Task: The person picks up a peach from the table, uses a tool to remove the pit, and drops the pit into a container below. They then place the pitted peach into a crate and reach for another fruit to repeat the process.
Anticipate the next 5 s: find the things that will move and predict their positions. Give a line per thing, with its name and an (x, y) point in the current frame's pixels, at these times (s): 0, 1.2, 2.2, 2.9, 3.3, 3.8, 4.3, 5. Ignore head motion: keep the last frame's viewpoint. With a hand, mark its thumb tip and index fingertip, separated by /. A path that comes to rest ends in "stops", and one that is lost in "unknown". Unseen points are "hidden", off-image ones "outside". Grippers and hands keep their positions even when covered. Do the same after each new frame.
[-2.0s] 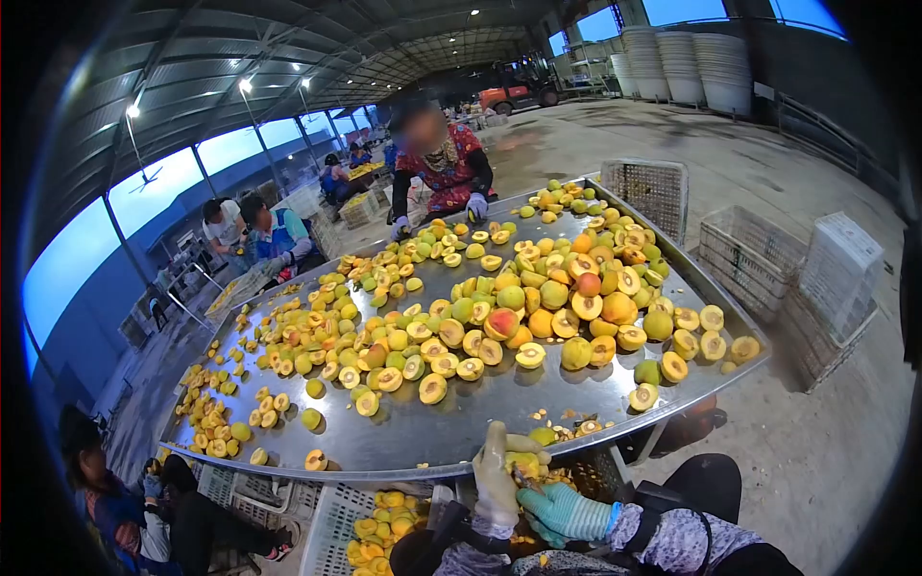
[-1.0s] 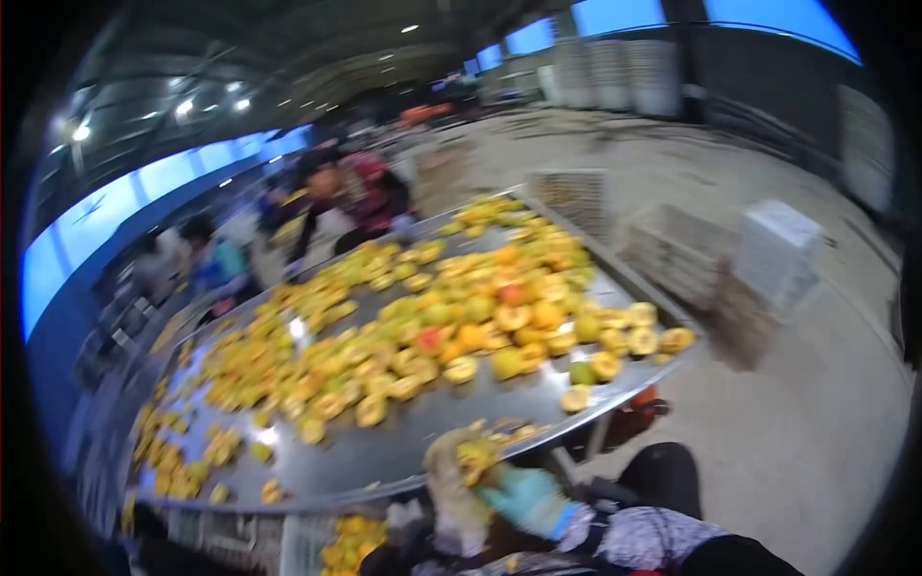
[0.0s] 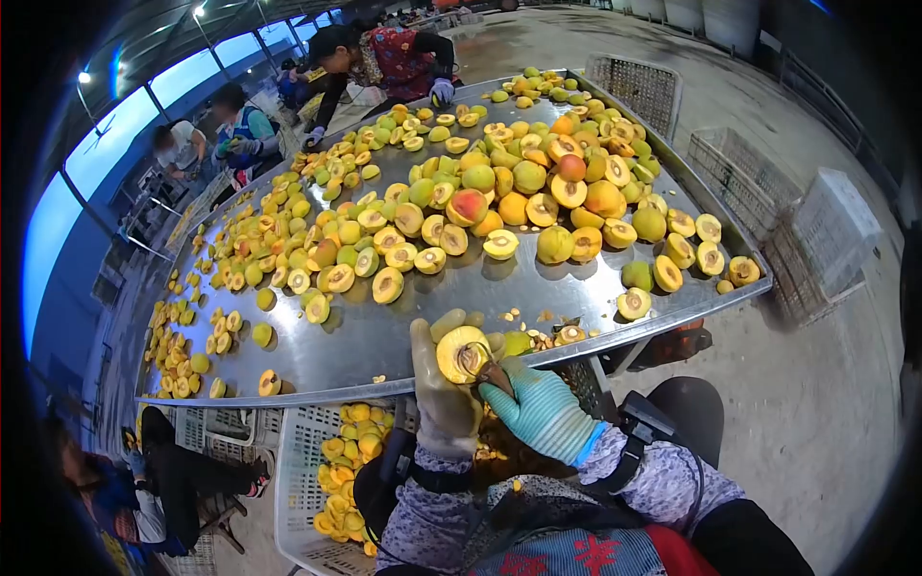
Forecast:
metal pitting tool: (487, 372) (489, 391) (496, 393) (503, 376) (500, 389) stops
yellow peach half: (462, 354) (467, 376) (476, 373) (490, 364) (479, 376) (484, 373) stops
left hand: (415, 329)/(459, 317) (426, 345)/(464, 345) (434, 340)/(473, 335) (466, 353)/(481, 326) (420, 336)/(490, 343) (448, 344)/(485, 338) (430, 335)/(484, 340) (449, 344)/(487, 343)
right hand: (483, 391)/(499, 376) (481, 404)/(496, 398) (495, 413)/(509, 401) (496, 399)/(493, 406) (495, 409)/(500, 393) (487, 411)/(485, 422) (493, 409)/(494, 393) (492, 416)/(489, 421)

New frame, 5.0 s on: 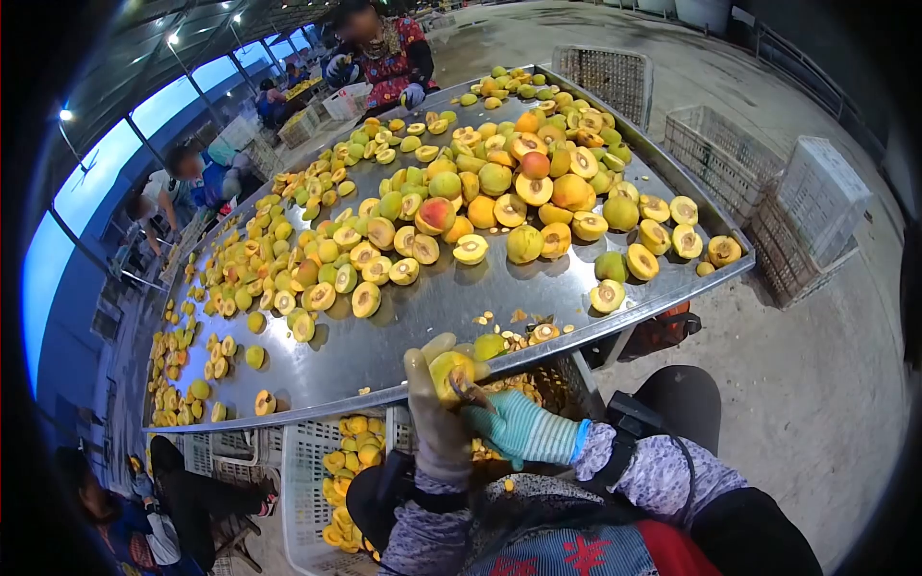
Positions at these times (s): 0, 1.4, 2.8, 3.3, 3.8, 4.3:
metal pitting tool: (468, 392) hidden (480, 434) (484, 436) (508, 401) (488, 396)
yellow peach half: (452, 376) (461, 398) (464, 419) (457, 416) hidden hidden
left hand: (411, 354)/(453, 350) (424, 349)/(465, 371) (421, 372)/(474, 400) (402, 374)/(438, 388) (291, 424)/(300, 422) (390, 291)/(368, 279)
right hand: (464, 420)/(465, 425) (460, 436)/(477, 462) (471, 452)/(460, 439) (484, 470)/(483, 456) (509, 413)/(528, 399) (487, 409)/(498, 394)

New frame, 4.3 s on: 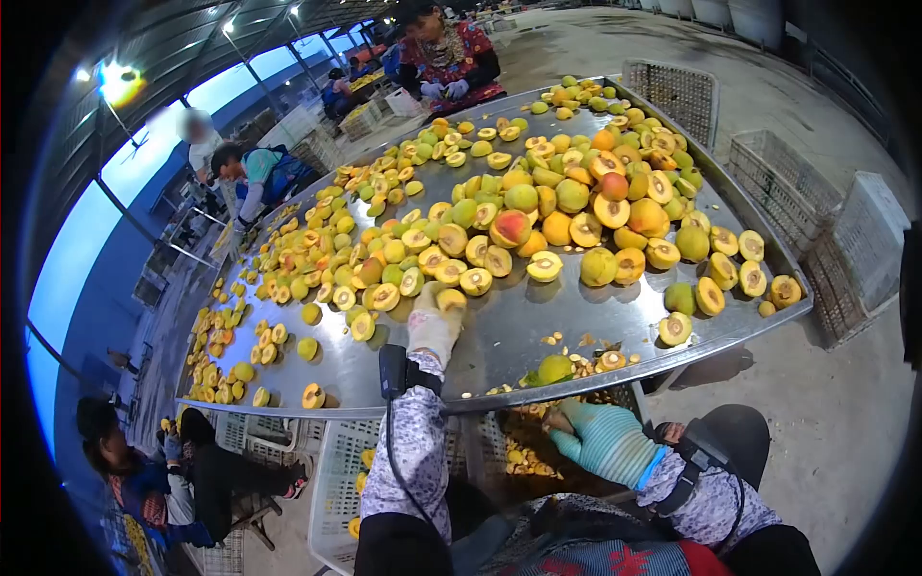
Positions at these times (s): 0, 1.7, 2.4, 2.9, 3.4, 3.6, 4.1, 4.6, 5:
metal pitting tool: (553, 420) hidden hidden hidden (544, 441) (545, 441) (561, 451) (572, 457) (557, 449)
yellow peach half: (451, 301) (520, 396) (520, 417) (541, 420) (548, 426) (550, 431) (553, 434) (435, 431) hidden
left hand: (460, 302)/(438, 287) (482, 359)/(520, 371) (493, 366)/(528, 396) (519, 370)/(550, 402) (526, 382)/(569, 402) (535, 380)/(572, 410) (528, 387)/(565, 407) (390, 402)/(431, 388) (421, 359)/(418, 345)
right hand: (551, 433)/(562, 419) (515, 450)/(527, 460) (523, 442)/(538, 475) (534, 455)/(553, 480) (543, 459)/(553, 480) (544, 459)/(553, 492) (547, 460)/(558, 486) (577, 473)/(602, 460) (572, 466)/(588, 450)

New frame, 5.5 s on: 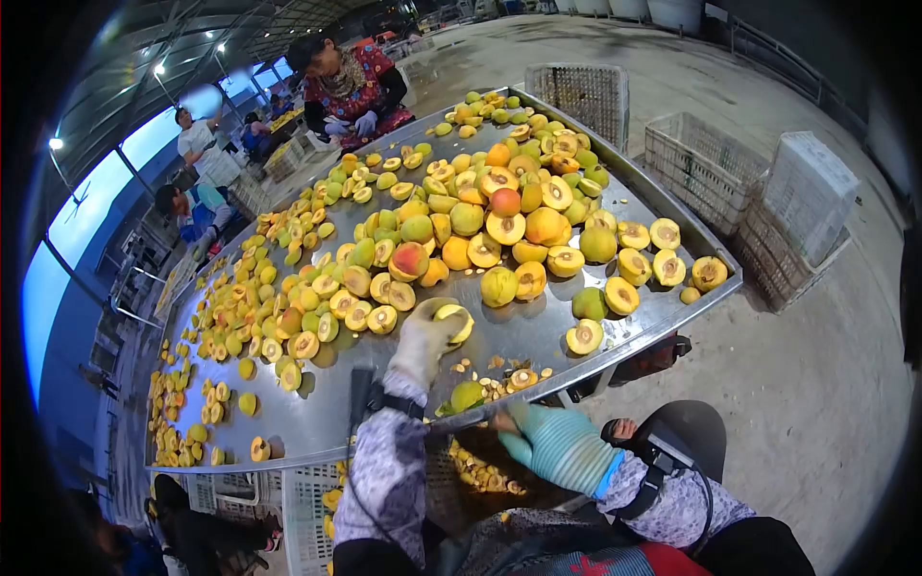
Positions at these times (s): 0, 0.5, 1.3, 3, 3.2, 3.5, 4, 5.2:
metal pitting tool: (501, 422) (439, 433) (424, 451) (452, 473) hidden hidden hidden hidden
yellow-green peach half: (454, 323) (411, 418) (400, 441) (414, 467) (432, 463) hidden hidden hidden
left hand: (460, 313)/(456, 305) (426, 414)/(397, 392) (346, 421)/(394, 417) (374, 428)/(425, 446) (410, 446)/(426, 436) unknown
right hand: (503, 435)/(512, 424) (444, 447)/(456, 435) (424, 469)/(429, 450) (446, 493)/(460, 497) (461, 506)/(453, 492) unknown

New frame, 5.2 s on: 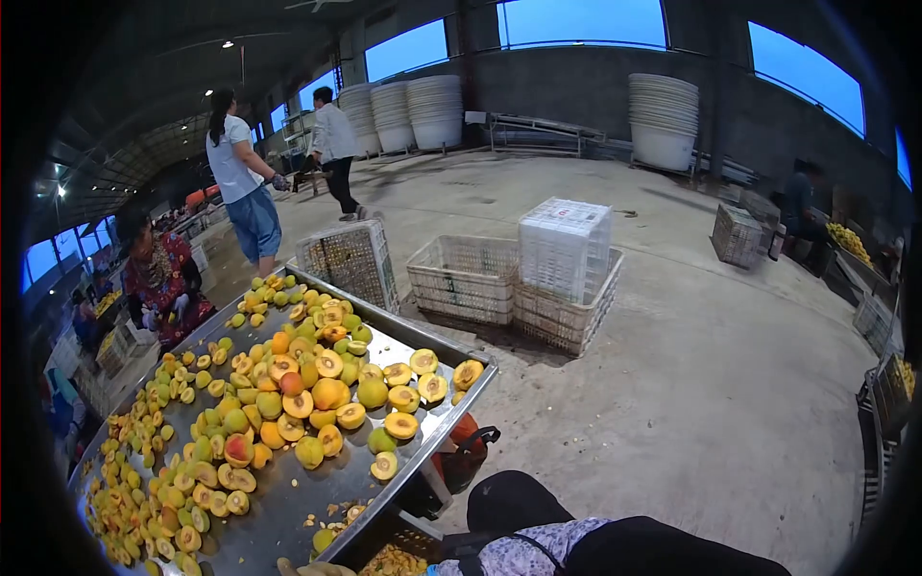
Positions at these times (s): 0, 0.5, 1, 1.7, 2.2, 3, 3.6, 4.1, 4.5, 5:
metal pitting tool: hidden hidden outside outside (322, 541) (311, 566) outside outside outside outside
large yellow-green peach half: (308, 451) (308, 451) (308, 451) (316, 446) (293, 541) (286, 562) (296, 571) (302, 574) stops

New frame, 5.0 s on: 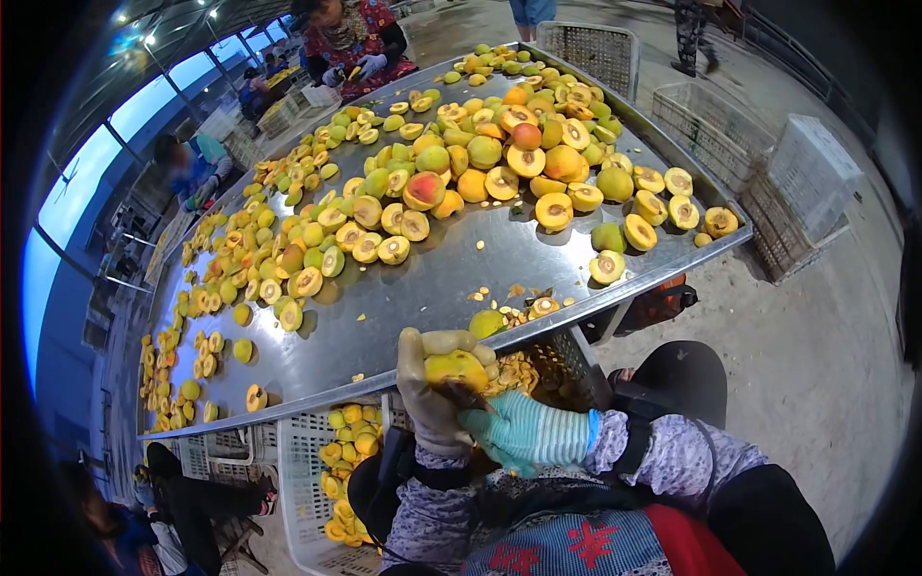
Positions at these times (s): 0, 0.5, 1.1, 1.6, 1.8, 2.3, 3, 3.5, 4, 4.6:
metal pitting tool: (464, 396) (470, 403) (471, 412) (484, 385) (480, 393) (505, 397) (518, 450) (553, 399) (515, 323) (457, 358)
large yellow-green peach half: (455, 373) (465, 381) (450, 378) (455, 387) (456, 392) (388, 417) hidden hidden hidden hidden
orange peach half: (555, 210) (555, 210) (555, 210) (555, 210) (555, 210) (555, 210) (555, 210) (560, 212) (495, 328) (429, 351)
left hand: (405, 337)/(452, 346) (421, 338)/(467, 352) (395, 342)/(439, 335) (438, 361)/(441, 345) (448, 360)/(433, 345) (402, 396)/(331, 377) (311, 413)/(314, 421) (574, 205)/(537, 180) (505, 311)/(501, 284) (386, 324)/(414, 314)
right hand: (458, 423)/(477, 443) (462, 427)/(486, 438) (479, 439)/(493, 433) (471, 405)/(488, 376) (485, 414)/(499, 395) (507, 417)/(517, 397) (535, 466)/(529, 437) (562, 410)/(569, 394) (512, 340)/(522, 314) (457, 379)/(473, 365)

